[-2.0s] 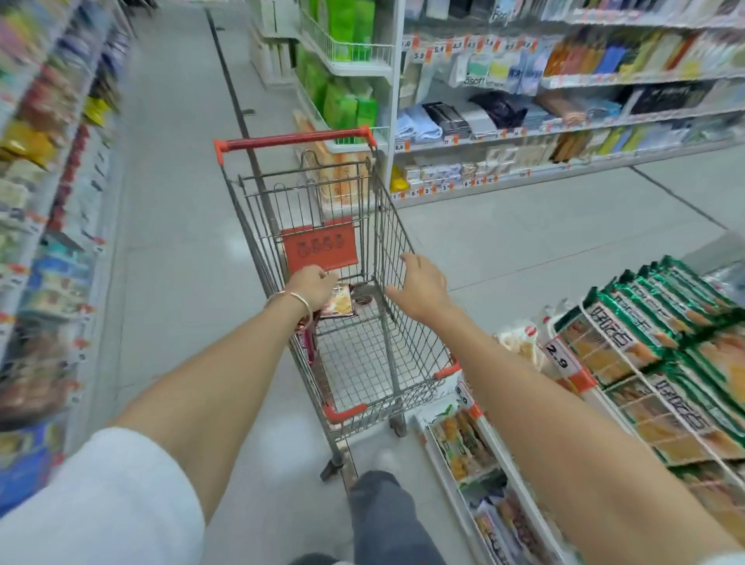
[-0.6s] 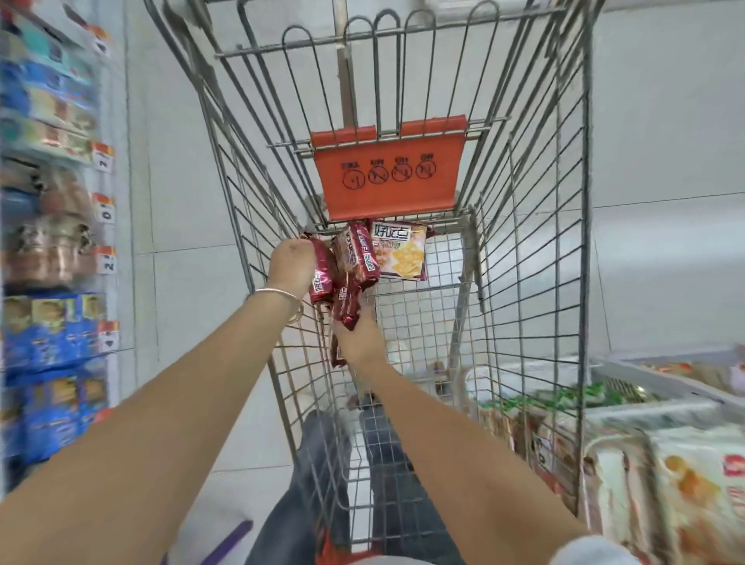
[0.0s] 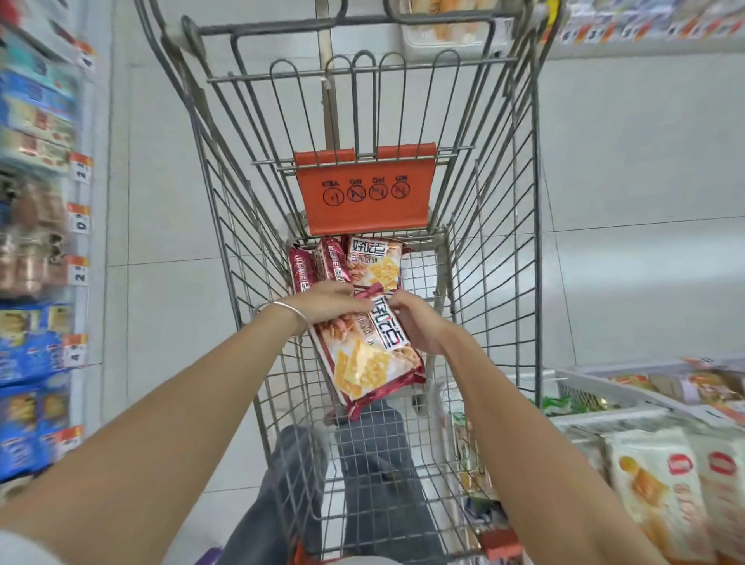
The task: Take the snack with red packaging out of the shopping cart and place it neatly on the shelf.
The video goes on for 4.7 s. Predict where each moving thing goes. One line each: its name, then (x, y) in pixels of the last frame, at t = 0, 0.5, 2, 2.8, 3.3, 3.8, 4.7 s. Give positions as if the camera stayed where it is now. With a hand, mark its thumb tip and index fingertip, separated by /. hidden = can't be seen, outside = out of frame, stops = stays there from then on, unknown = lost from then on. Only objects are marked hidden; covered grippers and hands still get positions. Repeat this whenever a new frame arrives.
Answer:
red cracker packet: (370, 352) (341, 311) (381, 380) hidden hidden hidden hidden
red cracker packet: (375, 263) (372, 263) (408, 308) hidden hidden hidden hidden
left hand: (375, 302)/(365, 304) (334, 287)/(321, 297) (386, 368)/(377, 339) unknown
right hand: (384, 306)/(374, 314) (386, 274)/(401, 273) (412, 315)/(405, 319) unknown

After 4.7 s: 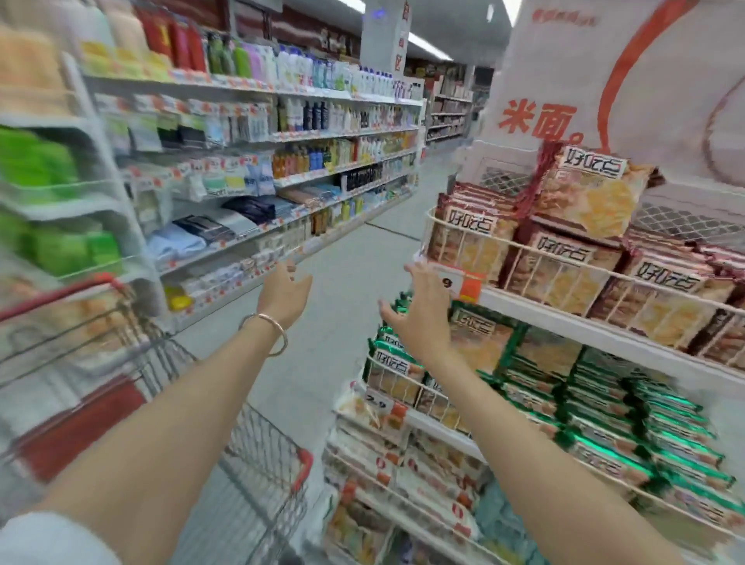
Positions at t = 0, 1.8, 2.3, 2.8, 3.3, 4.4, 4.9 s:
red cracker packet: hidden (138, 492) (156, 509) (153, 539) (161, 530) (218, 412) (482, 319)
red cracker packet: hidden (56, 430) (56, 430) (88, 466) (119, 427) (181, 370) (513, 274)
left hand: (309, 275)/(294, 271) (127, 551)/(130, 545) (152, 505)/(151, 518) (148, 535)/(145, 550) (103, 554)/(146, 547) (216, 367)/(213, 385) (506, 272)/(492, 284)
right hand: (381, 301)/(406, 270) (149, 473)/(148, 472) (150, 473)/(156, 482) (139, 519)/(149, 515) (166, 450)/(165, 457) (225, 360)/(230, 368) (522, 271)/(515, 281)

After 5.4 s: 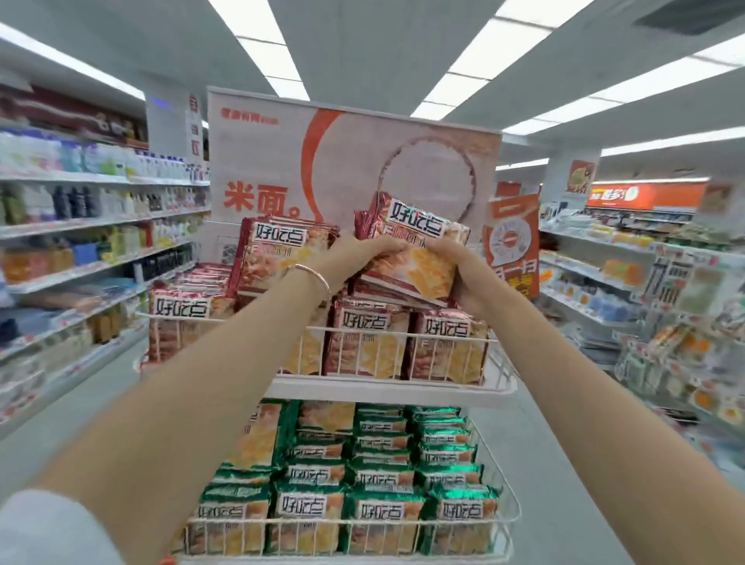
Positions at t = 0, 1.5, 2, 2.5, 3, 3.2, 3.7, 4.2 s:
red cracker packet: (413, 248) (360, 260) (365, 256) stops
left hand: (415, 240)/(387, 255) (338, 272)/(355, 239) (290, 232)/(281, 194) (282, 280)/(272, 217) (302, 302)/(301, 235) (302, 324)/(313, 266) (296, 315)/(298, 251) (286, 318)/(292, 259)
right hand: (422, 245)/(414, 251) (367, 297)/(370, 235) (322, 286)/(334, 219) (287, 291)/(292, 232) (353, 304)/(349, 250) (349, 324)/(333, 294) (338, 308)/(343, 255) (313, 315)/(294, 298)

